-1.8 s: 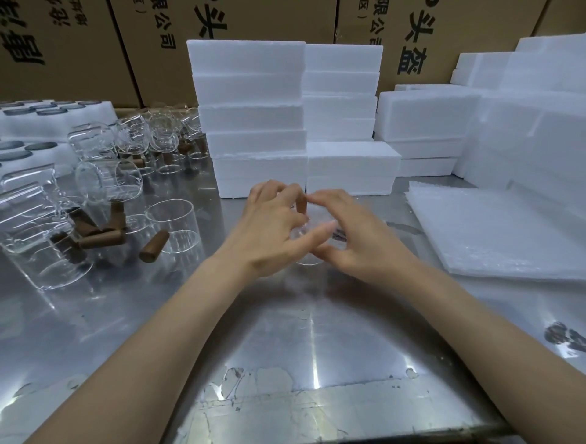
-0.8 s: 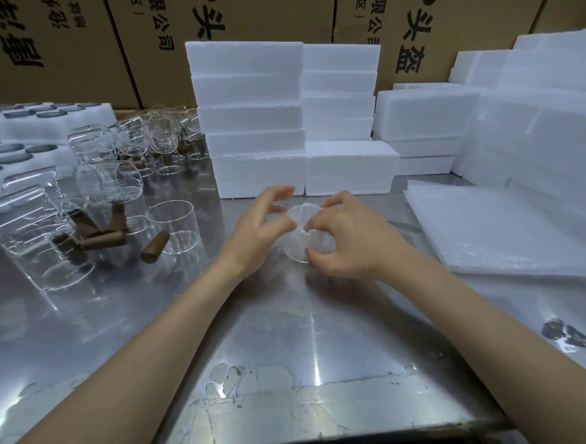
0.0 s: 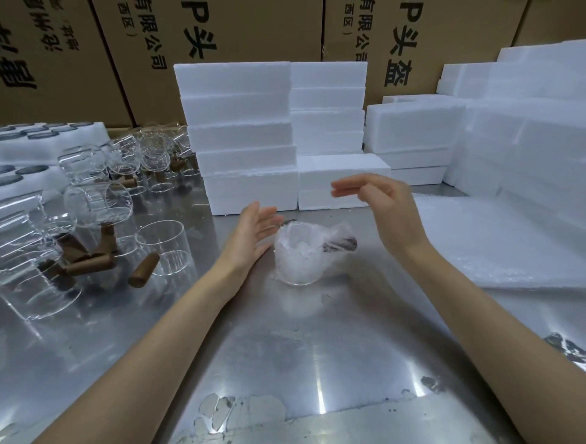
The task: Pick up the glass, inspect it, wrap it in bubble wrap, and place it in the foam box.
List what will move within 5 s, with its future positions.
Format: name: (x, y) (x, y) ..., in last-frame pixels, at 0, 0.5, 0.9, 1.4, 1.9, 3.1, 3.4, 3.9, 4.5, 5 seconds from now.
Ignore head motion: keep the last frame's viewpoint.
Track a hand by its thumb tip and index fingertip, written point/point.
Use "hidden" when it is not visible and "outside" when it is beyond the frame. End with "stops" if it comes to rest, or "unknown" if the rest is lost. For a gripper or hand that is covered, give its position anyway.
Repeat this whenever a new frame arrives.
bubble-wrapped glass cup with wooden handle: (304, 253) (304, 253) (304, 253) (304, 253) (304, 253) (304, 253) (304, 253) (304, 253) (311, 255) (312, 237)
white foam box base: (334, 196) (342, 193) (342, 194) (354, 205) (346, 227) (341, 236) (334, 241) (318, 241) stops
white foam box lid: (342, 169) (343, 169) (343, 168) (352, 175) (341, 194) (338, 201) (329, 202) (319, 194) (394, 194) (394, 198)
left hand: (258, 203)/(282, 209) (286, 214)/(286, 201) (294, 219)/(293, 203) (294, 222)/(298, 209) (274, 241)/(292, 228) (258, 223)/(271, 213) (257, 209)/(276, 217) (263, 193)/(269, 208) (314, 261)/(303, 212) (325, 257)/(313, 200)
right hand: (359, 193)/(331, 185) (381, 192)/(378, 190) (383, 194)/(378, 188) (392, 199)/(388, 188) (391, 222)/(393, 206) (394, 187)/(389, 218) (387, 193)/(384, 222) (376, 186)/(376, 223) (447, 191)/(444, 215) (356, 196)/(347, 195)

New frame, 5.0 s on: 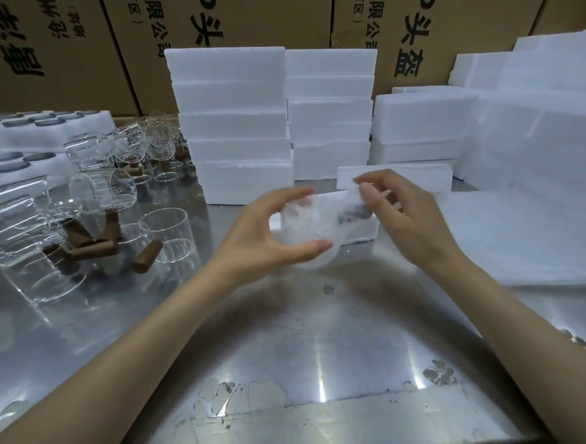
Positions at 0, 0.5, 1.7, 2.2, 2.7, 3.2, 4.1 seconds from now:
bubble-wrapped glass cup with wooden handle: (316, 227) (292, 192) (291, 209) (291, 209) hidden hidden hidden
white foam box base: (328, 227) (328, 227) (315, 225) (311, 237) (309, 239) stops
white foam box lid: (398, 179) (398, 179) (382, 176) (315, 184) (306, 190) (307, 200) (311, 202)
left hand: (329, 247)/(317, 189) (291, 202)/(265, 163) (293, 242)/(266, 196) (274, 193)/(262, 194) (246, 170)/(277, 171) (254, 180)/(275, 180) (256, 191)/(271, 199)
right hand: (362, 185)/(353, 184) (323, 176)/(322, 173) (403, 202)/(412, 162) (344, 212)/(335, 160) (336, 215)/(327, 162) (336, 221)/(327, 170) (340, 193)/(327, 181)

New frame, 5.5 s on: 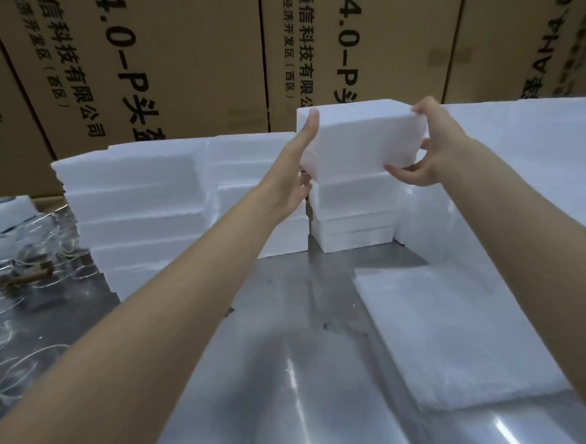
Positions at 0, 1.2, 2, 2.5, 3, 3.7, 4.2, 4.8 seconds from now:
white foam box base: (364, 158) (352, 165) (351, 165) (349, 165) (348, 166) (344, 166) stops
white foam box lid: (362, 124) (350, 140) (349, 140) stops
left hand: (321, 116)/(330, 139) (317, 175)/(320, 173) (324, 187)/(318, 167) (323, 171)/(315, 162) (321, 172)/(311, 153) (335, 172)/(317, 152) (324, 246)/(316, 207) (201, 307)/(189, 281)
right hand: (404, 112)/(406, 131) (382, 146)/(384, 155) (393, 159)/(381, 164) (398, 152)/(405, 115) (385, 153)/(366, 128) (368, 141)/(355, 125) (339, 173)/(336, 150) (258, 296)/(254, 285)

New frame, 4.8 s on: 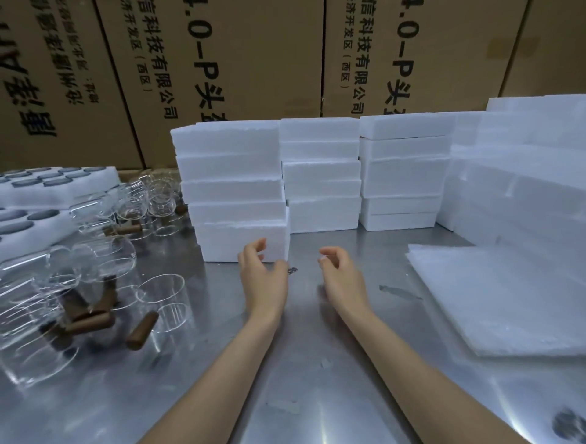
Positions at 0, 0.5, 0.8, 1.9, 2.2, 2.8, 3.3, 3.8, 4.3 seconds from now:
white foam box with lid: (229, 153) (229, 153) (229, 153) (349, 245) (344, 261) (331, 268) stops
glass cup with wooden handle: (164, 304) (164, 304) (164, 304) (164, 304) (164, 304) (164, 304) (166, 298) (296, 293) (343, 293)
left hand: (276, 260)/(265, 239) (218, 216)/(180, 203) (213, 175)/(179, 162) (318, 293)/(287, 246) (309, 297)/(292, 262) (259, 284)/(247, 250) (194, 291)/(186, 271) (332, 267)/(312, 254) (383, 326)/(341, 235)
right hand: (323, 256)/(318, 249) (297, 217)/(299, 200) (271, 173)/(282, 155) (393, 272)/(411, 252) (386, 283)/(390, 269) (385, 282)/(392, 256) (386, 276)/(401, 244) (325, 264)/(306, 254) (335, 257)/(308, 289)

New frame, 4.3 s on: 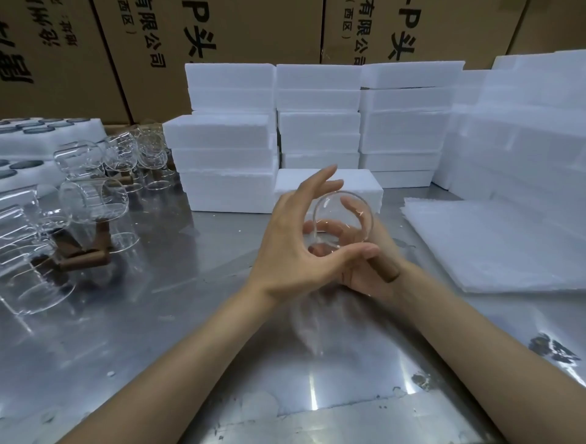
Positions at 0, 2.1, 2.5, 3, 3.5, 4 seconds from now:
glass cup with wooden handle: (341, 222) (342, 229) (308, 212) (313, 213) (309, 224) (341, 219)
left hand: (379, 251)/(341, 167) (355, 213)/(350, 193) (333, 202)/(301, 188) (362, 234)/(312, 165) (319, 185)/(330, 187) (331, 204)/(341, 176)

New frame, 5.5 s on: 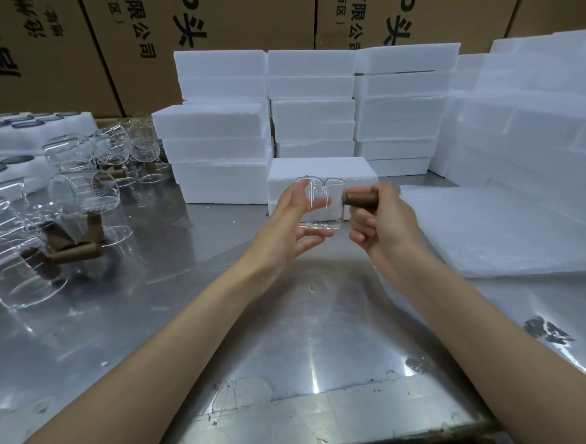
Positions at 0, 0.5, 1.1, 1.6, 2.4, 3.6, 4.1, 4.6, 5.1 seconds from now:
glass cup with wooden handle: (319, 203) (291, 189) (307, 176) (294, 175) (328, 181) (317, 170) (306, 178) (312, 198) (317, 229)
left hand: (304, 183)/(318, 172) (265, 175)/(295, 169) (311, 188)/(321, 179) (317, 194)/(273, 169) (327, 207)/(300, 158) (313, 196)/(289, 149) (302, 201)/(288, 153) (311, 219)/(301, 162) (316, 242)/(313, 206)
right hand: (367, 191)/(347, 193) (341, 168)/(315, 187) (324, 191)/(305, 186) (309, 190)/(324, 171) (338, 181)/(315, 181) (340, 172)/(305, 193) (361, 150)/(333, 163) (362, 181)/(338, 189) (359, 211)/(343, 207)

